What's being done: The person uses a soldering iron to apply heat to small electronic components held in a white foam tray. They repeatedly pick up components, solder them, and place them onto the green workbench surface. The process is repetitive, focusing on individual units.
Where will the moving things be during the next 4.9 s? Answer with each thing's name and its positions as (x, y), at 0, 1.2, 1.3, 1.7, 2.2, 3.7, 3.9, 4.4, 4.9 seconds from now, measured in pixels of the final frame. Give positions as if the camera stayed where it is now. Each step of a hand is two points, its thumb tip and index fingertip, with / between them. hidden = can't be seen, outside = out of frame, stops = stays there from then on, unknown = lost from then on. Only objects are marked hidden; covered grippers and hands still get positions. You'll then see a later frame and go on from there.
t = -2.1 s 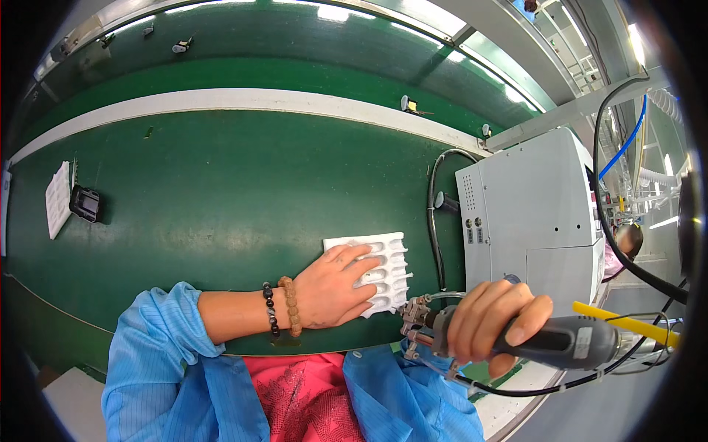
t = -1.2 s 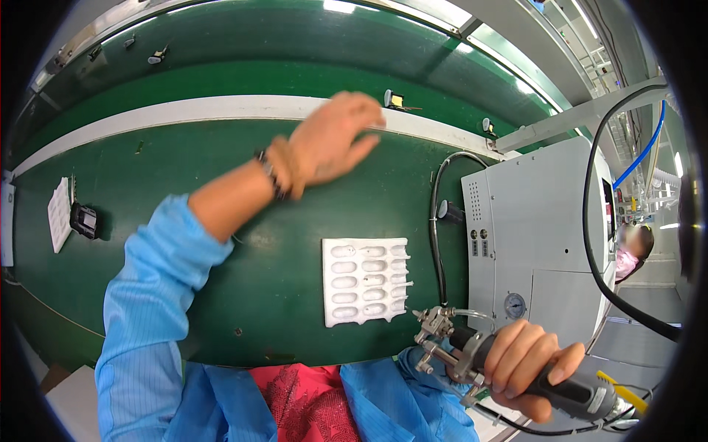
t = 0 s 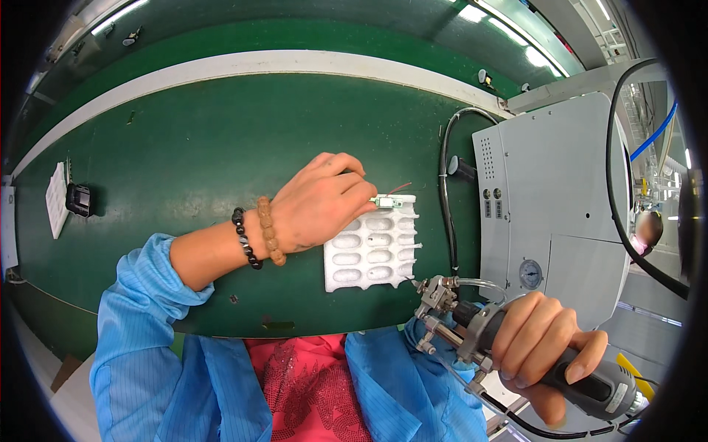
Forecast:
grey handheld power tool with metal feed tip: (531, 349) (510, 333) (501, 325) (475, 317) (468, 314) (536, 357) (547, 346) (547, 337) (529, 351)
white foam tray with oval slots: (371, 244) (366, 288) (366, 289) (364, 289) (362, 289) (370, 286) stops
small circuit board assembly: (382, 202) (365, 252) (365, 251) (359, 253) (360, 256) (328, 59) (177, 9) stops
small circuit board assembly: (486, 78) (486, 78) (486, 78) (486, 78) (486, 78) (486, 78) (486, 78) (452, 49) (389, 253)
left hand: (366, 209)/(369, 195) (354, 271)/(360, 247) (355, 274)/(360, 250) (352, 273)/(361, 250) (352, 270)/(363, 250) (332, 65)/(319, 50) (386, 39)/(390, 19) (433, 67)/(433, 56) (366, 266)/(378, 244)
right hand: (538, 426)/(570, 373) (530, 440)/(570, 361) (523, 438)/(561, 353) (504, 414)/(538, 342) (506, 430)/(543, 340) outside/(575, 387) (547, 414)/(572, 371) (554, 403)/(577, 360) (557, 441)/(585, 383)

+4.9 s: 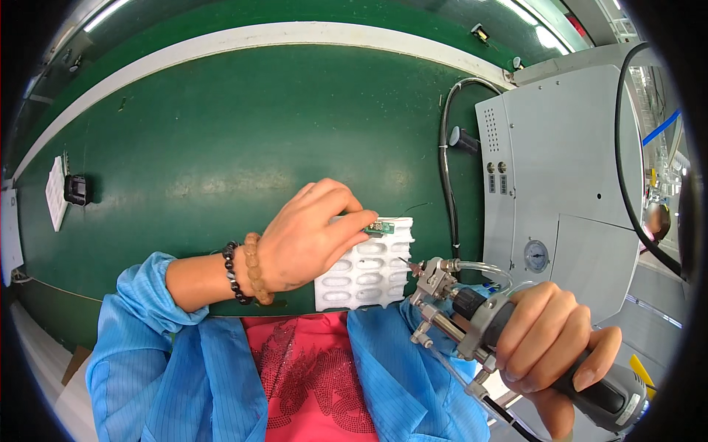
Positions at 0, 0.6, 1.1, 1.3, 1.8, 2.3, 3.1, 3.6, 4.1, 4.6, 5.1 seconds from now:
grey handheld power tool with metal feed tip: (529, 345) (503, 322) (479, 293) (475, 289) (468, 285) (491, 309) (536, 349) (545, 318) (535, 331) (519, 338) (494, 299)
small circuit board assembly: (379, 228) (368, 226) (361, 226) (360, 225) (358, 226) (363, 224) (294, 0) (145, 6) stops
small circuit board assembly: (480, 33) (480, 33) (480, 33) (480, 33) (480, 33) (480, 33) (480, 33) (424, 9) (411, 143) (385, 229) (374, 227)
left hand: (358, 241)/(371, 218) (355, 240)/(363, 217) (354, 244)/(363, 217) (356, 243)/(365, 219) (354, 243)/(364, 218) (354, 240)/(362, 215) (296, 2)/outside (406, 13)/(422, 1) (372, 148)/(383, 137) (361, 238)/(371, 220) (357, 241)/(364, 217)
right hand: outside/(587, 390) (524, 415)/(561, 356) (514, 427)/(549, 317) (507, 424)/(543, 313) (496, 424)/(536, 308) (518, 425)/(566, 335) (536, 421)/(568, 371) (559, 424)/(583, 364) (550, 434)/(583, 371) (533, 429)/(564, 372) (512, 425)/(556, 326)

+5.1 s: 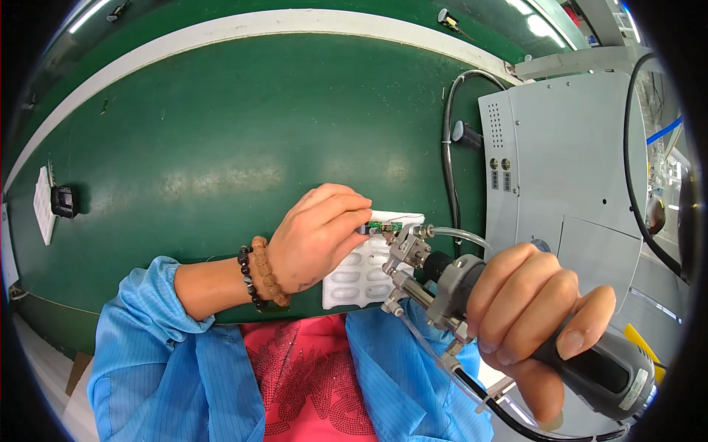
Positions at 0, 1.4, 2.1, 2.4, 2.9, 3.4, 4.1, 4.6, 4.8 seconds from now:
grey handheld power tool with metal feed tip: (514, 315) (540, 354) (554, 342) (559, 331) (543, 341) (532, 323) (506, 297) (522, 323) (545, 343)
small circuit board assembly: (379, 229) (378, 225) outside stops
small circuit board assembly: (448, 19) (448, 19) (448, 19) outside (396, 210) (390, 227) (375, 227) (379, 224) (383, 227)
left hand: (360, 241)/(367, 217) (362, 239)/(369, 214) (388, 9)/outside (395, 6)/outside (362, 221)/(379, 199) (362, 238)/(373, 216) stops
right hand: (528, 430)/(573, 345) outside/(600, 405) (559, 434)/(590, 383) (566, 429)/(598, 373) (549, 423)/(586, 375) (550, 425)/(586, 358) (523, 413)/(566, 320) (543, 413)/(582, 353) (567, 433)/(598, 381)

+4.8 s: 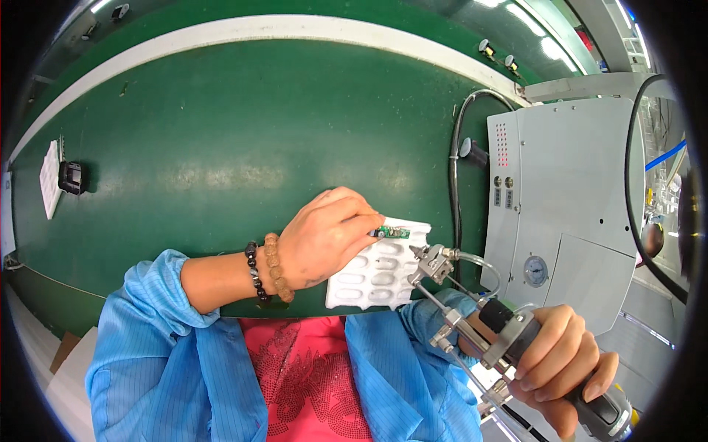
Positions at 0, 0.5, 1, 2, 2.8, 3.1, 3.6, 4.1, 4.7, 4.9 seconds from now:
grey handheld power tool with metal feed tip: (537, 351) (548, 352) (551, 321) (532, 346) (514, 295) (505, 288) (535, 351) (549, 343) (555, 329) (550, 334)
small circuit board assembly: (391, 232) outside outside stops
small circuit board assembly: (487, 49) (487, 49) (477, 48) (400, 231) (388, 226) (386, 225) (395, 228) (353, 29) outside outside
small circuit board assembly: (511, 63) (511, 63) (511, 63) (511, 63) (511, 63) (511, 63) (511, 63) (511, 63) (471, 27) (483, 88)
left hand: (370, 243)/(380, 223) (323, 6)/outside (463, 50)/(478, 41) (370, 241)/(388, 221) (374, 239)/(383, 217) (372, 239)/(382, 217) (375, 240)/(382, 217) (349, 48)/(339, 30) (443, 31)/(446, 21) (446, 88)/(454, 77)
right hand: (556, 440)/(587, 389) (551, 438)/(589, 384) (568, 415)/(596, 361) (541, 434)/(578, 379) (537, 403)/(571, 317) (529, 389)/(558, 307) (563, 435)/(595, 383) (550, 434)/(587, 377) (562, 418)/(589, 367) (557, 405)/(582, 361)

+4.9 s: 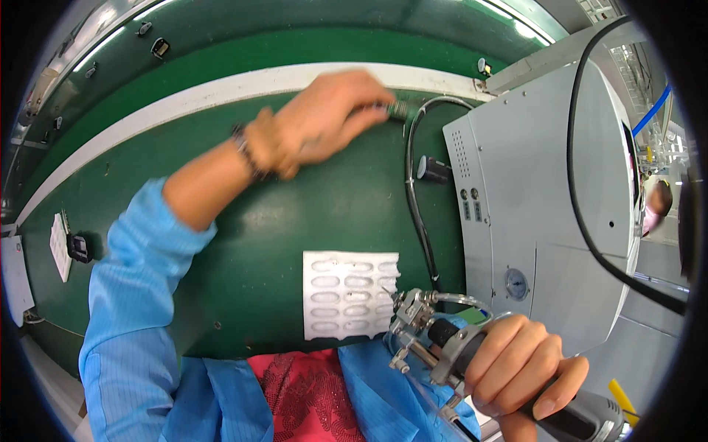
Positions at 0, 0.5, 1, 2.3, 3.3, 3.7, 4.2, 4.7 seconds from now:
grey handheld power tool with metal feed tip: (500, 370) (485, 384) (441, 350) (489, 381) (504, 349) (493, 364) (478, 383) (446, 363)
small circuit board assembly: (393, 110) (357, 273) (349, 270) (332, 270) (106, 91) stops
small circuit board assembly: (483, 67) (483, 67) (483, 67) (483, 67) (442, 45) (369, 180) (338, 285) (337, 280)
left hand: (378, 114)/(386, 99) (343, 278)/(353, 259) (343, 281)/(346, 258) (334, 271)/(333, 248) (429, 57)/(428, 49) (374, 177)/(384, 155) (335, 283)/(345, 266) (336, 282)/(345, 263)
right hand: outside/(541, 401) outside/(531, 414) outside/(498, 379) outside/(544, 425) outside/(565, 398) outside/(551, 407) outside/(531, 420) outside/(500, 405)

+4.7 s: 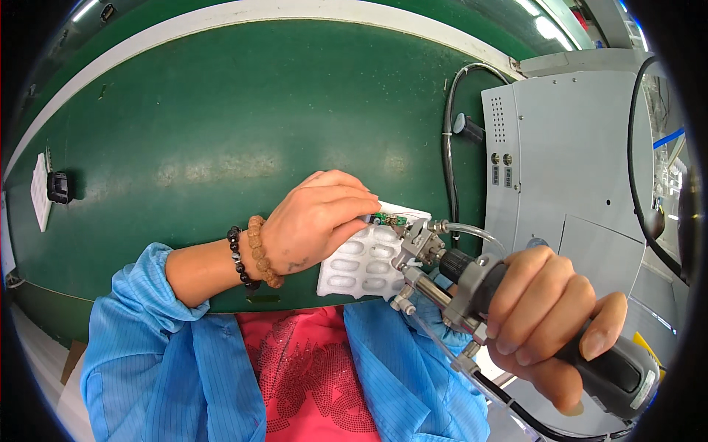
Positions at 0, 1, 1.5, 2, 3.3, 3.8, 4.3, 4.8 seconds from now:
grey handheld power tool with metal feed tip: (531, 312) (498, 291) (543, 343) (550, 349) (528, 355) (517, 356) (525, 351) (516, 348)
white foam tray with oval slots: (371, 251) (363, 250) (368, 252) (379, 266) (339, 211) (341, 218) (337, 224) (337, 224)
small circuit board assembly: (387, 220) (364, 215) (377, 221) outside outside stops
left hand: (361, 228)/(376, 207) (359, 227)/(374, 204) (361, 225)/(372, 205) (336, 33)/(323, 8) (344, 201)/(355, 185) (348, 206)/(351, 190) (345, 211)/(348, 197) (344, 209)/(347, 196)
right hand: (553, 424)/(589, 346) (506, 410)/(553, 324) outside/(605, 397) (559, 432)/(589, 379) (476, 409)/(498, 354) (465, 404)/(470, 360) (487, 403)/(500, 362) (491, 400)/(494, 359)

